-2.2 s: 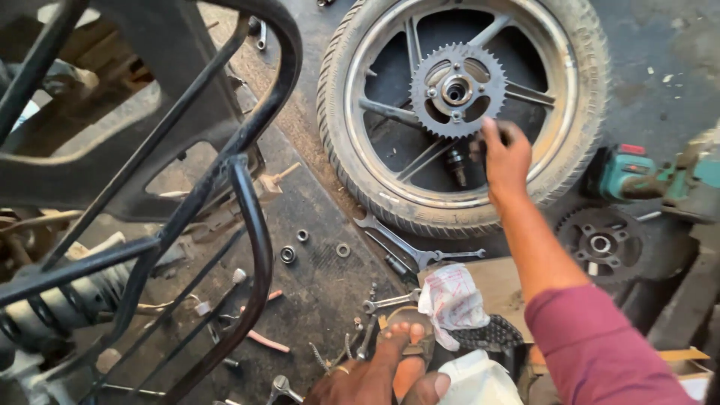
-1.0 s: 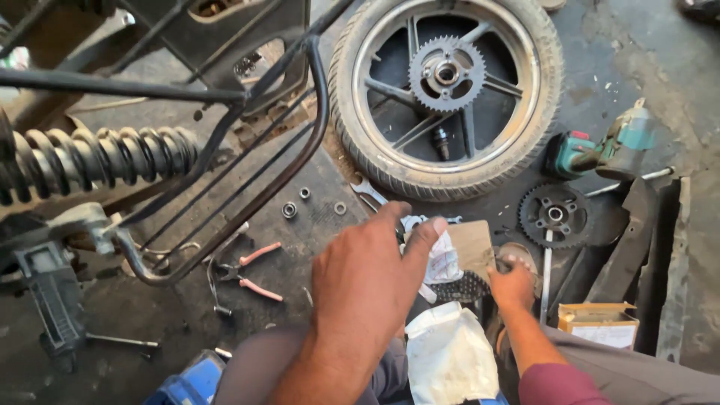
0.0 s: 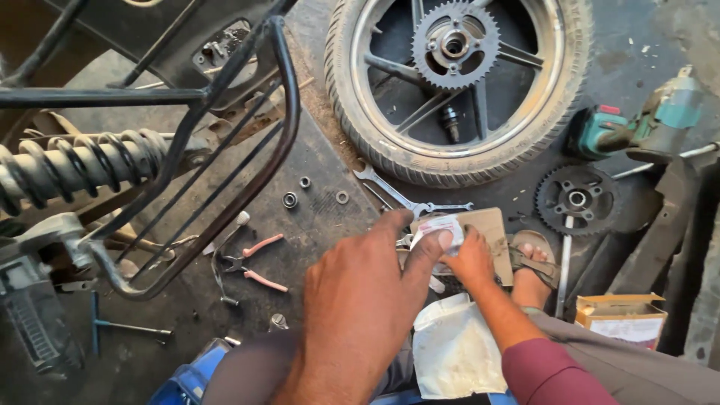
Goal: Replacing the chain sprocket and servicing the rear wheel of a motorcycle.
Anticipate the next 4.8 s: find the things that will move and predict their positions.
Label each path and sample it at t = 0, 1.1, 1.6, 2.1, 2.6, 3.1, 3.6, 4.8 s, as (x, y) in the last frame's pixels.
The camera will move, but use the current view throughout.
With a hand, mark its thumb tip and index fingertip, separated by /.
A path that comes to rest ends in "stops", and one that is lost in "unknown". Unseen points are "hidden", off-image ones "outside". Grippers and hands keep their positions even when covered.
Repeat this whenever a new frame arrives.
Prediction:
flat brown cardboard box: (481, 239) (473, 232) (483, 234) (498, 266) (434, 252) (323, 227) hidden (327, 266)
drive chain in white and red plastic bag: (436, 236) (439, 247) (426, 243) (410, 237) (386, 228) (347, 213) hidden (305, 252)
dirty beige and red rag: hidden hidden hidden (386, 232) (386, 232) (386, 232) (386, 232) (437, 260)
left hand: (442, 237)/(400, 222) (427, 229)/(394, 216) (421, 227)/(392, 212) (423, 225)/(392, 214) (421, 235)/(391, 223) (374, 218)/(356, 210) (275, 192)/(270, 183) (401, 227)/(397, 197)
right hand: (437, 256)/(467, 226) (462, 243)/(475, 224) (435, 230)/(436, 213) (433, 254)/(437, 252) (473, 261)/(472, 246) (425, 200)/(364, 190) (353, 219)/(317, 215) (505, 225)/(474, 189)

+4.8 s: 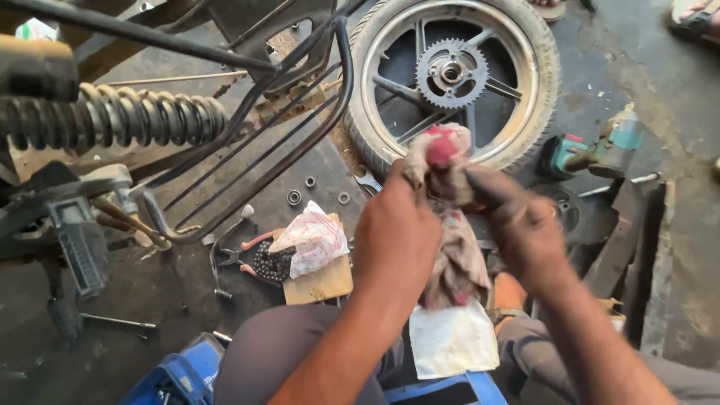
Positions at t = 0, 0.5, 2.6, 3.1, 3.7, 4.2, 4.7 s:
dirty beige and red rag: (448, 214) (411, 191) hidden hidden hidden hidden hidden
left hand: (424, 183)/(418, 164) (420, 187)/(381, 177) unknown
right hand: (500, 192)/(474, 169) (449, 244)/(449, 233) (471, 55)/(473, 47) (457, 64)/(459, 54) (466, 154)/(465, 140) (443, 204)/(447, 159) (438, 208)/(445, 161)

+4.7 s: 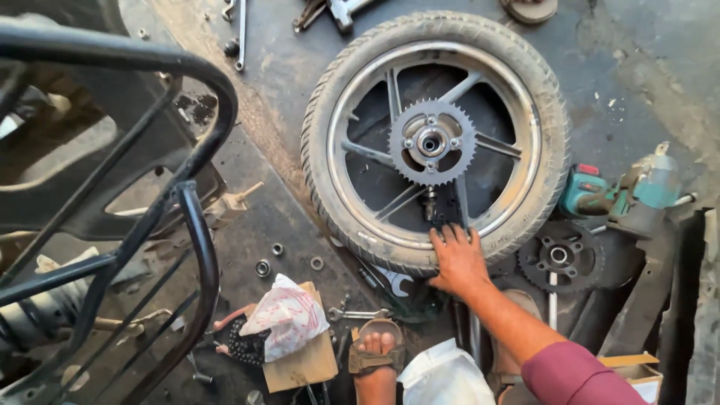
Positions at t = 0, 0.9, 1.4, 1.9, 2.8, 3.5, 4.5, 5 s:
dirty beige and red rag: hidden hidden hidden (431, 317) (409, 286) (388, 273) stops
small steel nut: hidden hidden hidden (480, 315) hidden (451, 142) stops
left hand: (390, 347)/(385, 334) (388, 354)/(385, 342) (388, 348)/(385, 332) (447, 344)/(437, 296) (414, 269)/(406, 262) (392, 240)/(319, 221) stops
right hand: (432, 285)/(434, 229) (447, 206)/(453, 202) (445, 231)/(444, 215) (500, 324)/(477, 316) (444, 239)/(444, 230) (455, 140)/(454, 132) (445, 149)/(455, 135) (446, 151)/(458, 139)

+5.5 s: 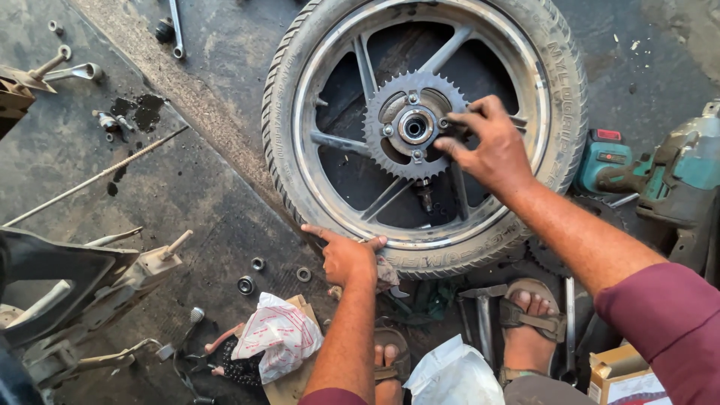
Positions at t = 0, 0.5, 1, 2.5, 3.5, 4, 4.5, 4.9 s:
right hand: (439, 148)/(459, 124) (442, 213)/(446, 211) (434, 217)/(432, 206) (414, 163)/(418, 146) (415, 165)/(424, 151) (415, 168)/(430, 156) (411, 168)/(423, 151) (433, 219)/(441, 212)

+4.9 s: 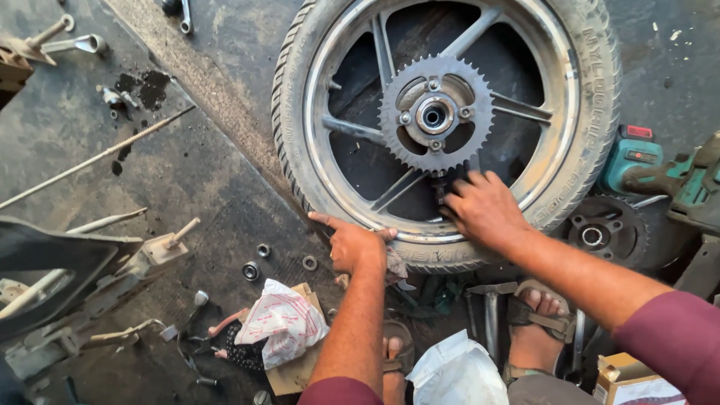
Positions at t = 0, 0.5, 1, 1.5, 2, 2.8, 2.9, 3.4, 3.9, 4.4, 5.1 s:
small steel nut: hidden hidden hidden (463, 209) (427, 194) (399, 118) stops
right hand: (447, 212)/(455, 205) (446, 206)/(447, 206) (434, 212)/(429, 200) (483, 212)/(462, 195) (442, 210)/(435, 165) (403, 127)/(403, 116) (403, 130)/(401, 117) (399, 131)/(398, 114) (395, 132)/(406, 118) (402, 128)/(403, 111) (397, 130)/(400, 112)

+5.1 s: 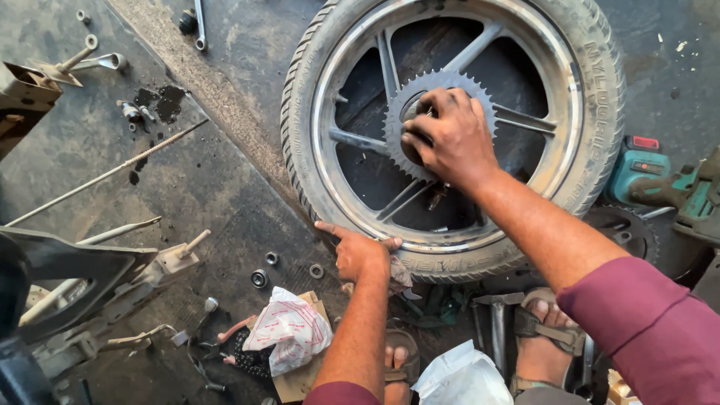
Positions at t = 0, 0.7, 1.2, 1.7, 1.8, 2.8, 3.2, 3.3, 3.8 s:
right hand: (405, 143)/(409, 125) (399, 145)/(411, 124) (460, 216)/(467, 210) (453, 215)/(453, 217) (452, 214)/(452, 216) (435, 104)/(438, 83) (431, 102)/(446, 92) stops

